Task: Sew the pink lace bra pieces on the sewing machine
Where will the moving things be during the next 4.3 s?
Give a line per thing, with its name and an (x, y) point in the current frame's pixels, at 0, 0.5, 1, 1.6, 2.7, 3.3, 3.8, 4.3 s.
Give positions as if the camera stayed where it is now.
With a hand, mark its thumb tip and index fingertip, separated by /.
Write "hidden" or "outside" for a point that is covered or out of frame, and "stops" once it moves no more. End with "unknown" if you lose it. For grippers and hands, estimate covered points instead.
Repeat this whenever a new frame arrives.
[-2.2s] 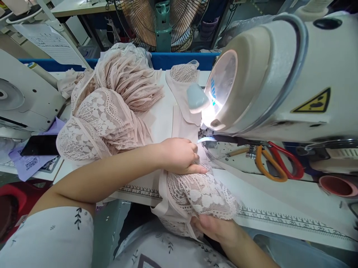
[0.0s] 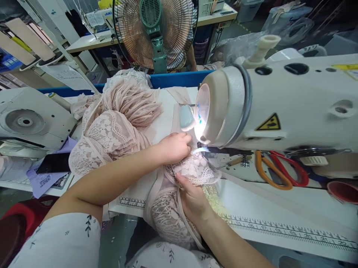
pink lace bra piece: (182, 182) (174, 181) (178, 188) (176, 178) (174, 161) (170, 161) (171, 157) (178, 161)
left hand: (190, 153)/(183, 155) (166, 176)/(177, 163) (194, 187)/(195, 185) (190, 177)/(198, 178) (187, 153)/(195, 155) (187, 164)/(188, 162) (180, 152)/(180, 153) (182, 173)/(193, 156)
right hand: (178, 173)/(170, 167) (200, 215)/(194, 206) (216, 184)/(214, 182) (208, 182)/(204, 181) (207, 178)/(200, 171) (213, 183)/(206, 178) (190, 198)/(185, 191) (207, 185)/(200, 178)

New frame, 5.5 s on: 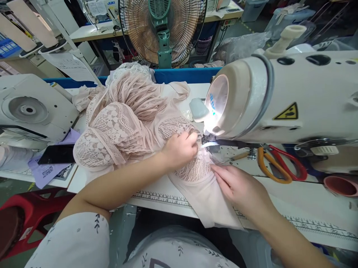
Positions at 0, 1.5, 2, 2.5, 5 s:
pink lace bra piece: (186, 153) (187, 149) (184, 147) (188, 139) hidden
left hand: (194, 151)/(191, 149) (179, 149)/(179, 134) (178, 139)/(184, 119) (212, 208)/(215, 186) unknown
right hand: (218, 173)/(209, 167) (209, 146)/(213, 175) (212, 164)/(209, 175) (240, 206)/(218, 196) (213, 174)/(206, 164)

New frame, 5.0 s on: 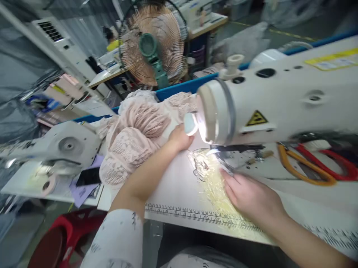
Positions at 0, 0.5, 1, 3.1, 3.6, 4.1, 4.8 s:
pink lace bra piece: hidden (128, 160) (100, 163) hidden (192, 222) (182, 252) (203, 253)

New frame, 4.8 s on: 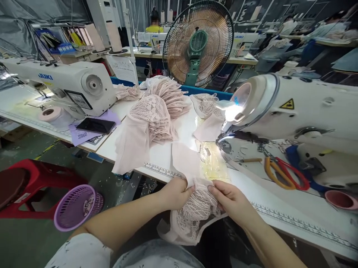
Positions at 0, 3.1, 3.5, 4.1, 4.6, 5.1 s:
pink lace bra piece: (191, 201) (216, 191) (213, 180) (210, 169) (207, 167) (207, 166)
left hand: (203, 188)/(201, 188) (216, 165)/(211, 159) (213, 157)/(211, 155) (210, 151)/(215, 154) (210, 152)/(216, 153) (214, 150)/(212, 152)

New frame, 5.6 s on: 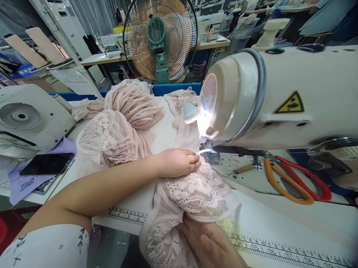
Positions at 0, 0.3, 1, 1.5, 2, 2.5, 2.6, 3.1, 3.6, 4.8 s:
pink lace bra piece: (185, 201) (182, 198) (175, 187) (175, 192) (171, 197) (167, 188) (168, 186) (167, 173) (166, 167) (173, 167)
left hand: (190, 166)/(198, 165) (188, 161)/(197, 160) (192, 153)/(194, 151) (176, 182)/(187, 182) (204, 208)/(204, 185) (197, 190)/(205, 190) (196, 185)/(204, 188) (193, 169)/(201, 171) (190, 158)/(198, 158) (183, 153)/(180, 156)
right hand: (205, 232)/(174, 191) (199, 229)/(174, 194) (185, 207)/(176, 172) (208, 233)/(193, 206) (222, 188)/(214, 189) (220, 194)/(209, 189) (220, 193)/(209, 187) (213, 178)/(209, 176) (211, 172)/(208, 169) (196, 202)/(192, 201)

